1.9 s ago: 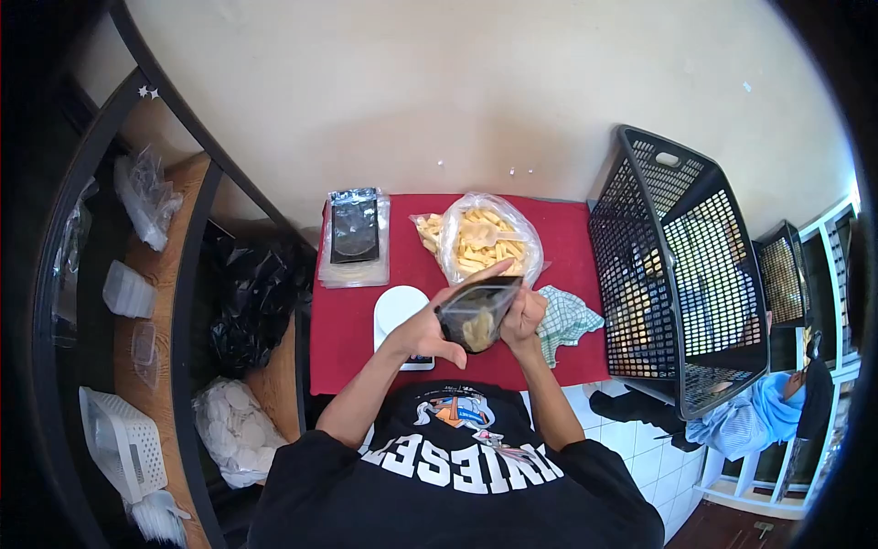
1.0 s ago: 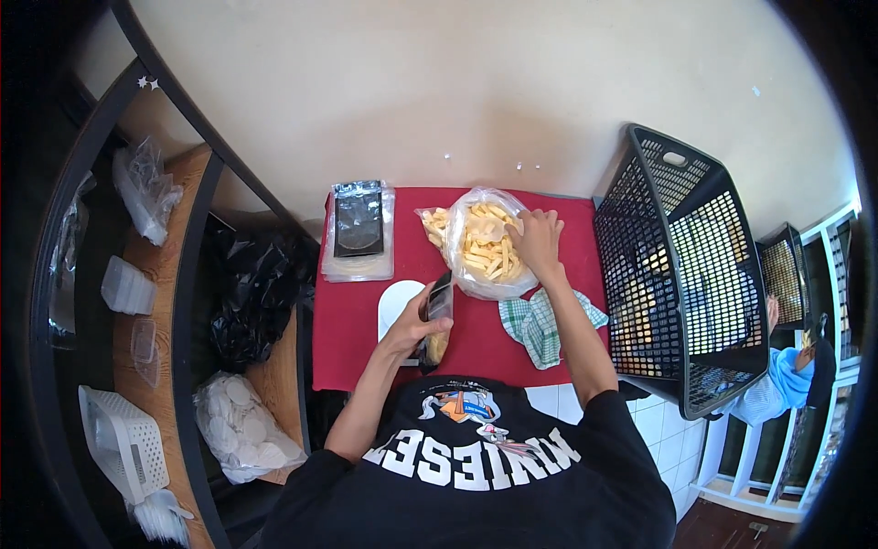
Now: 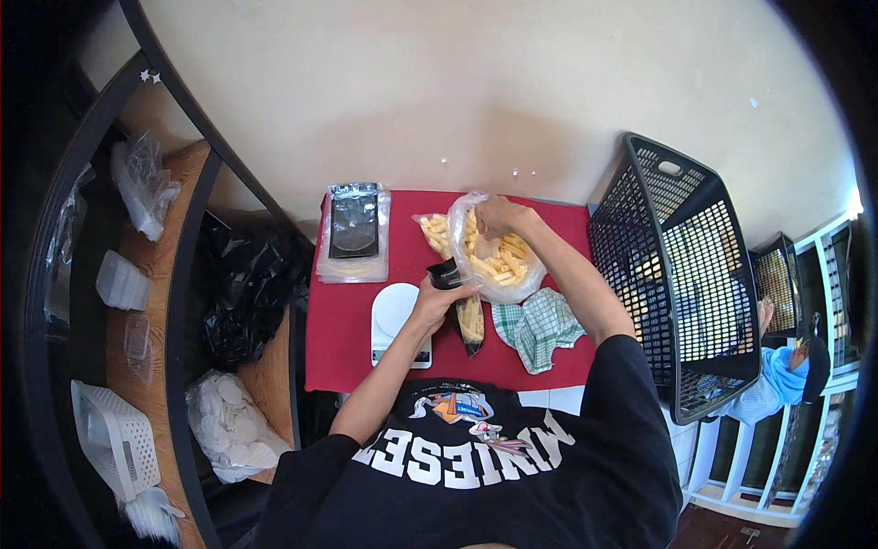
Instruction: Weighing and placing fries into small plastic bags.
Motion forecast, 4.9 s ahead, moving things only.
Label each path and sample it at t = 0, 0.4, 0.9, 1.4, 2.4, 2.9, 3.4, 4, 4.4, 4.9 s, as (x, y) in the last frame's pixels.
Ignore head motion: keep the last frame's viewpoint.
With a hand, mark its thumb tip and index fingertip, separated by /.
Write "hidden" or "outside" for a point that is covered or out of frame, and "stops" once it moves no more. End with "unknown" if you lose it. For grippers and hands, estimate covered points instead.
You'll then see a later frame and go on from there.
black and clear zip pouch: (462, 305) (460, 289) (454, 292) (439, 259) (471, 257) (456, 251) (441, 290) (413, 295) (455, 298) (445, 297)
translucent plastic scoop: (486, 242) (493, 256) (497, 262) (525, 231) (529, 235) (547, 192) (473, 256) (534, 260) (515, 256) (488, 259)
left hand: (476, 288)/(466, 269) (469, 268)/(462, 238) (469, 286)/(462, 250) (475, 270)/(446, 241) (506, 275)/(481, 226) (482, 261)/(478, 220) (454, 299)/(484, 254) (453, 285)/(441, 261) (469, 275)/(472, 258) (459, 266)/(457, 252)
right hand: (485, 227)/(484, 226) (505, 258)/(501, 251) (492, 263)/(490, 258) (536, 231)/(533, 225) (541, 223)/(549, 220) (561, 183)/(567, 177) (479, 239)/(478, 229) (546, 247)/(548, 244) (523, 251)/(526, 247) (493, 260)/(499, 256)

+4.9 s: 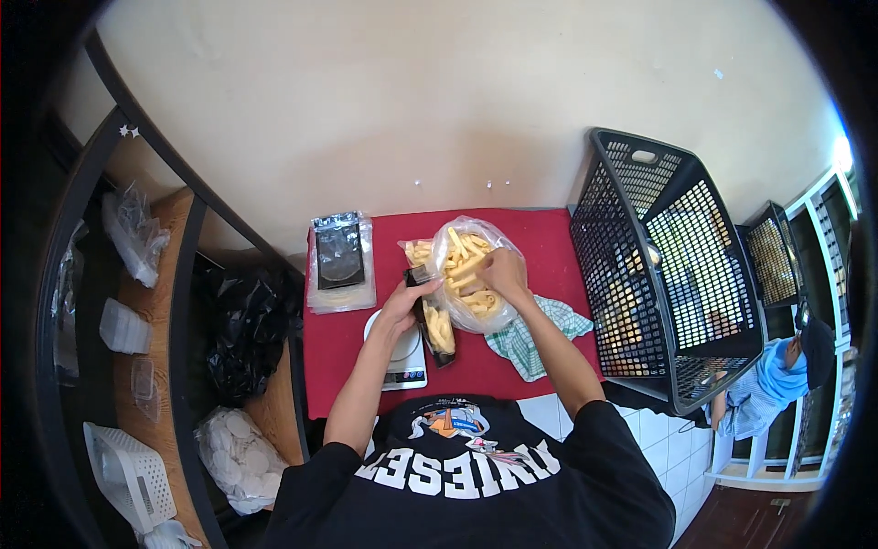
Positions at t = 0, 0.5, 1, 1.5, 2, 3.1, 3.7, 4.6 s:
black and clear zip pouch: (434, 316) (422, 301) (419, 296) (420, 273) (430, 270) (429, 315) (384, 311) (372, 319)
translucent plastic scoop: (471, 274) (471, 264) (477, 259) (513, 227) (492, 240) (428, 268) (480, 235) (497, 296)
left hand: (442, 285)/(440, 270) (429, 267)/(429, 263) (428, 263)/(428, 256) (470, 276)/(444, 235) (478, 286)/(455, 234) (436, 325)/(462, 281) (399, 340)/(414, 276) (340, 378)/(324, 314)
right hand: (478, 274)/(484, 270) (482, 262)/(488, 263) (490, 255)/(495, 255) (531, 215)/(539, 216) (515, 226)/(527, 225) (462, 268)/(451, 260) (509, 237)/(508, 223) (518, 304)/(521, 292)

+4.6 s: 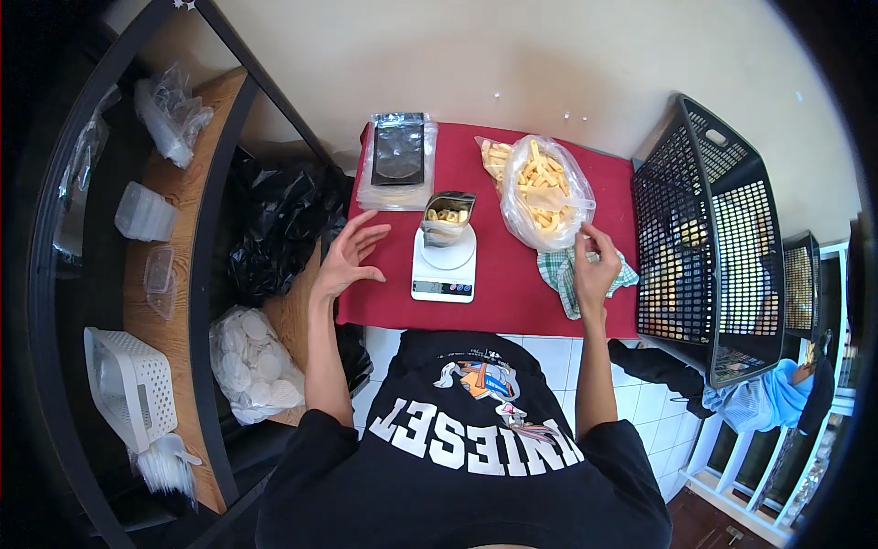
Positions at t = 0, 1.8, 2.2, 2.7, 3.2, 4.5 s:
black and clear zip pouch: (446, 220) (446, 220) (440, 218) (456, 256) (469, 274) (720, 224)
translucent plastic scoop: (565, 224) (568, 230) (549, 200) stops
left hand: (386, 281)/(377, 212) (380, 261)/(350, 235) (451, 216)/(447, 190) (444, 205)/(446, 199) (461, 216)/(463, 208) (399, 219)/(398, 201)
right hand: (580, 238)/(585, 227) (574, 243)/(582, 233) (474, 219)/(477, 195) (490, 211)/(493, 206) (495, 225)/(498, 221) (742, 234)/(751, 229)

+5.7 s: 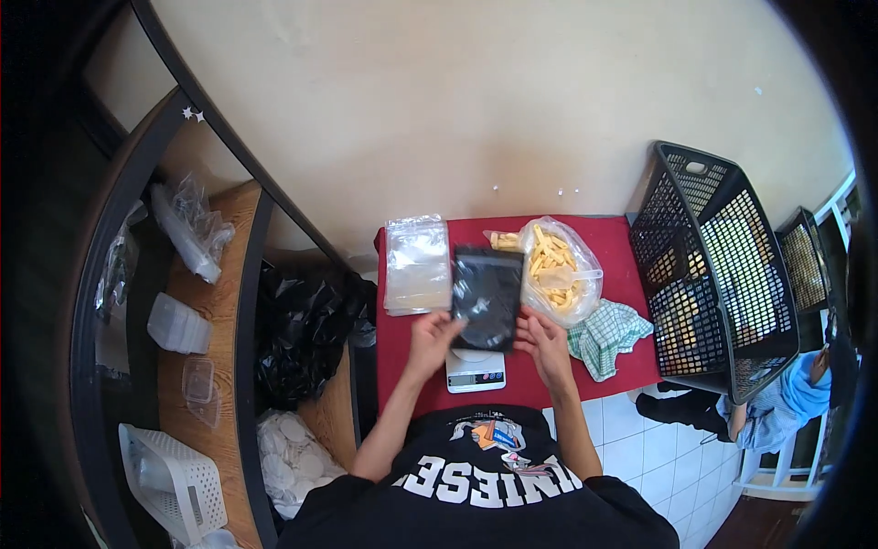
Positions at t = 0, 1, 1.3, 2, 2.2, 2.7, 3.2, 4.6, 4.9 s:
black and clear zip pouch: (486, 298) (494, 354) (493, 349) (503, 349) (506, 340) (493, 336) (481, 326) (475, 312) (495, 325)
translucent plastic scoop: (558, 279) (558, 279) (558, 279) (558, 279) (558, 279) (558, 279) (559, 277) (512, 316) (505, 327)
left hand: (461, 323)/(459, 325) (483, 358)/(482, 353) (502, 398)/(510, 314) (505, 386)/(510, 313) (505, 362)/(508, 302) (506, 347)/(492, 304) (510, 339)/(478, 298) (509, 322)/(504, 289) (522, 340)/(511, 301)
right hand: (531, 320)/(525, 314) (512, 352)/(515, 341) (503, 365)/(502, 352) (511, 346)/(500, 336) (502, 343)/(497, 331) (502, 342)/(497, 316) (589, 285)/(592, 272) (517, 314)/(514, 303) (508, 327)/(505, 317)

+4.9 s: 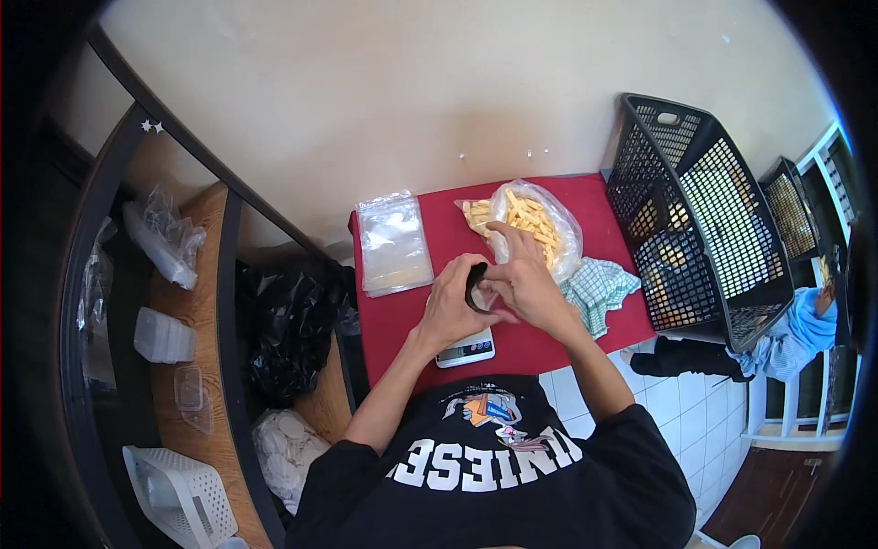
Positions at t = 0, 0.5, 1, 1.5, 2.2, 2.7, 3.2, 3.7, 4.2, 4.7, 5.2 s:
black and clear zip pouch: (473, 291) (461, 296) (472, 303) (462, 299) (466, 284) (480, 273) (498, 267) (467, 246) (494, 234) (506, 225) (500, 226)
translucent plastic scoop: (484, 292) (473, 296) (478, 297) (482, 299) (559, 226) (538, 219) (523, 226) (531, 219) (541, 203) (541, 201) (534, 194)
left hand: (504, 305)/(487, 265) (484, 303)/(470, 274) (498, 314)/(482, 279) (493, 310)/(466, 279) (495, 269)/(478, 236) (515, 251)/(503, 237) (536, 252)/(514, 220) (515, 252)/(490, 214) (535, 240)/(509, 203) (542, 232)/(517, 194) (536, 234)/(490, 191)
right hand: (488, 292)/(484, 282) (485, 306)/(479, 295) (482, 305)/(477, 299) (516, 289)/(512, 285) (568, 209)/(572, 215) (558, 202)/(558, 200) (524, 220)/(523, 219) (552, 197)/(549, 199) (571, 178)/(567, 181) (543, 183)/(545, 184) (556, 169)/(558, 170)

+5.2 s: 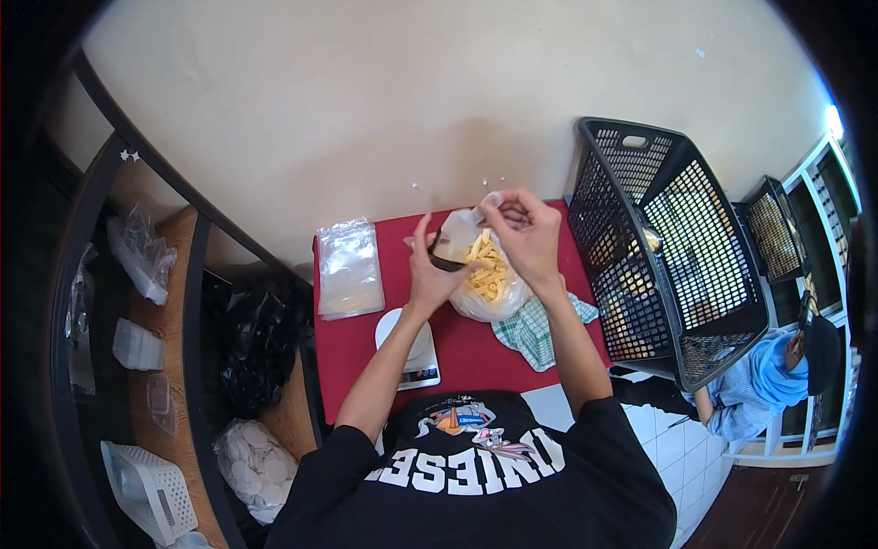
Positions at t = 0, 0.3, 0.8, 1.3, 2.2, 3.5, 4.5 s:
black and clear zip pouch: (444, 257) (420, 258) (397, 266) (408, 269) (416, 270) (411, 272) (419, 274)
translucent plastic scoop: (461, 231) (513, 212) (490, 224) (484, 234) (482, 264) (465, 275) (480, 281)
left hand: (481, 265)/(436, 222) (446, 262)/(417, 238) (420, 263)/(407, 243) (436, 277)/(420, 251) (442, 287)/(422, 255) (441, 292)/(424, 259) (447, 297)/(427, 260)
right hand: (489, 203)/(493, 203) (528, 205)/(529, 204) (506, 214)/(505, 213) (500, 217)/(499, 217) (493, 241)/(491, 239) (475, 262)/(475, 262) (494, 264)/(495, 263)

